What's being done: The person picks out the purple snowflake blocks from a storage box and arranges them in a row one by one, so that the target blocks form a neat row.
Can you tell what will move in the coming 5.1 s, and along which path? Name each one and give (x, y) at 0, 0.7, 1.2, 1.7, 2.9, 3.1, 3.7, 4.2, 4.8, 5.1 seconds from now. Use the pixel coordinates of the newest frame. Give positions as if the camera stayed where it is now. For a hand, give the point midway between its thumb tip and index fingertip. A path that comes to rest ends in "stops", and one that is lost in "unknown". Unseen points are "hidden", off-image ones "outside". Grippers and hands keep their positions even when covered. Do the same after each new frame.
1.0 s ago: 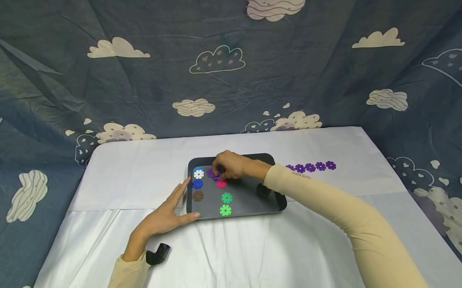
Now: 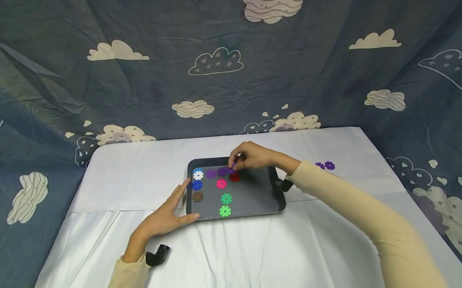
purple snowflake block: (233, 167) (263, 161) (284, 164) (298, 171) (305, 179) stops
right hand: (239, 169) (270, 160) (292, 163) (304, 169) (313, 178) (314, 178) (313, 178) (313, 177) (298, 168) (281, 166)

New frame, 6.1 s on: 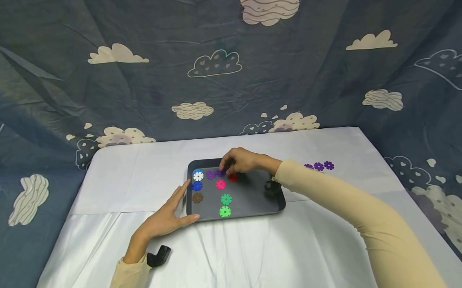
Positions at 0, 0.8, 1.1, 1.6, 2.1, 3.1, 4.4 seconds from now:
purple snowflake block: (222, 172) (225, 175) (227, 177) (228, 177) (226, 178) (233, 174) (275, 161)
right hand: (231, 172) (233, 178) (234, 179) (234, 180) (234, 181) (239, 176) (281, 161)

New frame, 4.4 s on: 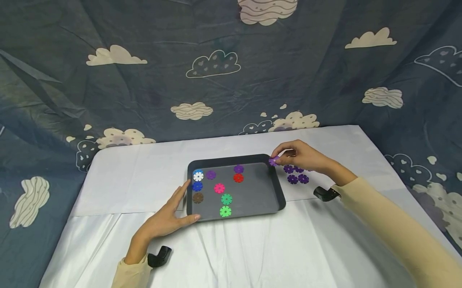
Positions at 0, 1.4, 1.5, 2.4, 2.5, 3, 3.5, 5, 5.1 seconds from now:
purple snowflake block: (274, 161) (314, 173) (314, 174) (315, 177) (315, 177) (314, 177) (314, 177) hidden hidden
right hand: (280, 160) (320, 170) (321, 172) (321, 175) (321, 175) (321, 175) (321, 174) (249, 168) (246, 169)

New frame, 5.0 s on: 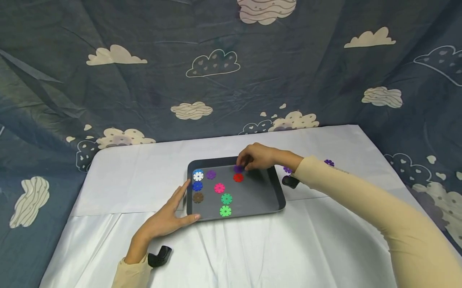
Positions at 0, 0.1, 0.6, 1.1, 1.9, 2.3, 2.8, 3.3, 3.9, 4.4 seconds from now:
purple snowflake block: (238, 169) (238, 169) (240, 170) (241, 171) (243, 177) (244, 176) (249, 171) (263, 164) (287, 164) (310, 165)
right hand: (249, 168) (246, 169) (246, 172) (248, 171) (251, 179) (251, 179) (256, 172) (269, 166) (294, 163) (318, 162)

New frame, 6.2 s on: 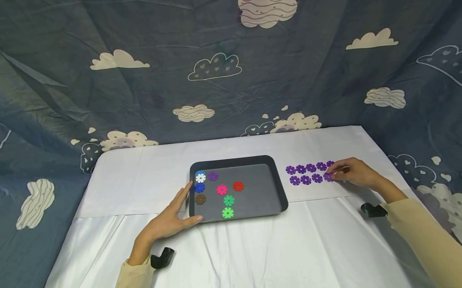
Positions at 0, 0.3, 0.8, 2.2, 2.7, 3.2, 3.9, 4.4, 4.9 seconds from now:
right hand: (334, 174) (333, 175) (334, 174) (256, 165) (228, 175) (219, 178) (223, 182) (223, 183) (225, 176)

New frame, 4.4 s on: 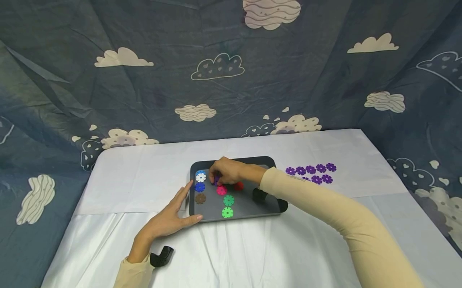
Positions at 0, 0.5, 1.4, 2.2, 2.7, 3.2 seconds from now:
purple snowflake block: (217, 178) (219, 175) (266, 158) (327, 167) (338, 176) (338, 177)
right hand: (223, 183) (225, 176) (271, 157) (333, 164) (342, 173) (342, 174)

